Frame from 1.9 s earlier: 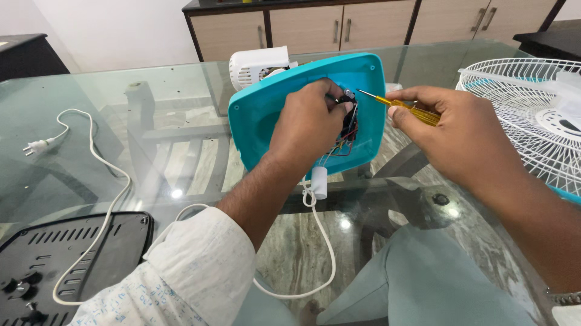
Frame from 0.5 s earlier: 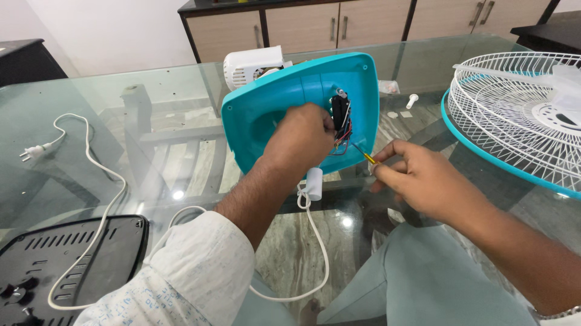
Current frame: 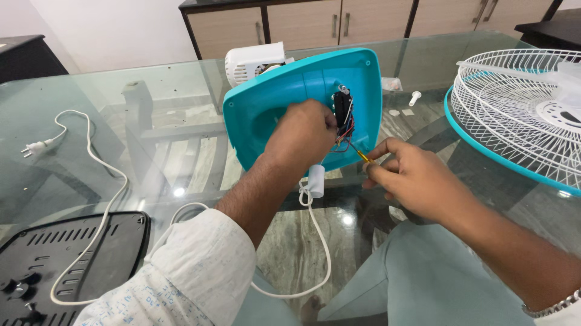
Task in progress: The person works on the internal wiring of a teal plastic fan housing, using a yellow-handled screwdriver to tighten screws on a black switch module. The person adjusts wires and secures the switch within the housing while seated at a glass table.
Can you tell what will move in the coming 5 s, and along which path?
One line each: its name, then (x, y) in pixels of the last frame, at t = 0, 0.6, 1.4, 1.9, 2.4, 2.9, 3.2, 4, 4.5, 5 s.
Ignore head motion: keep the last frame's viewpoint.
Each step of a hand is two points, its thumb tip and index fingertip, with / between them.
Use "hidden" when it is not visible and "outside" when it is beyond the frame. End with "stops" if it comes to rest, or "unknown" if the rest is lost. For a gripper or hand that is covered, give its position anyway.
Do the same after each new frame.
yellow-handled screwdriver: (368, 160) (366, 163) (370, 174) (368, 164) (364, 161) (373, 163) (368, 163) (374, 163) (364, 158) (370, 157)
left hand: (332, 126)/(334, 125) (333, 127)/(333, 125) (332, 127)/(333, 127) (337, 79)/(327, 24) (319, 110)/(313, 61) stops
right hand: (365, 169)/(369, 163) (364, 171)/(370, 167) (367, 162)/(355, 169) (369, 171)/(366, 179) (356, 162)/(353, 161) (372, 161)/(369, 170) (367, 172)/(366, 161) (367, 157)/(372, 174) (363, 164)/(362, 169) (376, 151)/(367, 151)

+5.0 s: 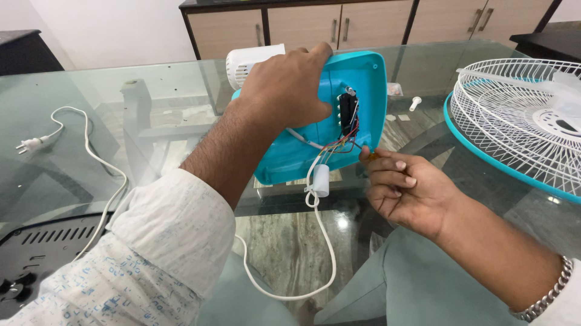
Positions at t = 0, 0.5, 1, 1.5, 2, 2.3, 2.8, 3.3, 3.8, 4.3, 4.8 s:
yellow-handled screwdriver: (372, 158) (377, 170) (365, 153) (376, 165) (377, 169) (366, 152) (381, 165) (407, 154) (390, 102) (385, 101) (375, 106)
left hand: (319, 109)/(320, 60) (321, 108)/(316, 63) (318, 108)/(318, 58) (319, 108)/(319, 61) (316, 109)/(317, 59) (319, 109)/(317, 58) (320, 109)/(318, 61) (341, 101)/(316, 61) (341, 95)/(317, 59) stops
right hand: (378, 151)/(370, 151) (375, 154)/(363, 171) (370, 162)/(370, 160) (366, 151)/(368, 150) (364, 153)/(358, 157) (368, 157)/(358, 153) (366, 148)/(358, 141) (404, 129)/(383, 126) (376, 105)/(375, 88) (373, 104)/(371, 89) (372, 113)/(366, 92)

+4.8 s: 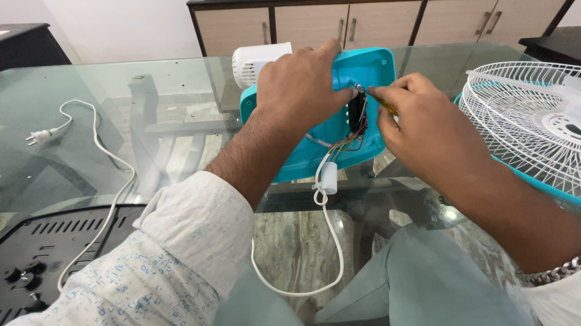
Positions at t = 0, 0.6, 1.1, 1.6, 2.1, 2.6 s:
yellow-handled screwdriver: (387, 106) (392, 112) (386, 106) (380, 104) (370, 100) (400, 86)
right hand: (384, 113)/(377, 92) (383, 92)/(380, 105) (381, 111)/(373, 93) (386, 110)/(384, 79) (383, 111)/(389, 121) (392, 71)/(372, 78)

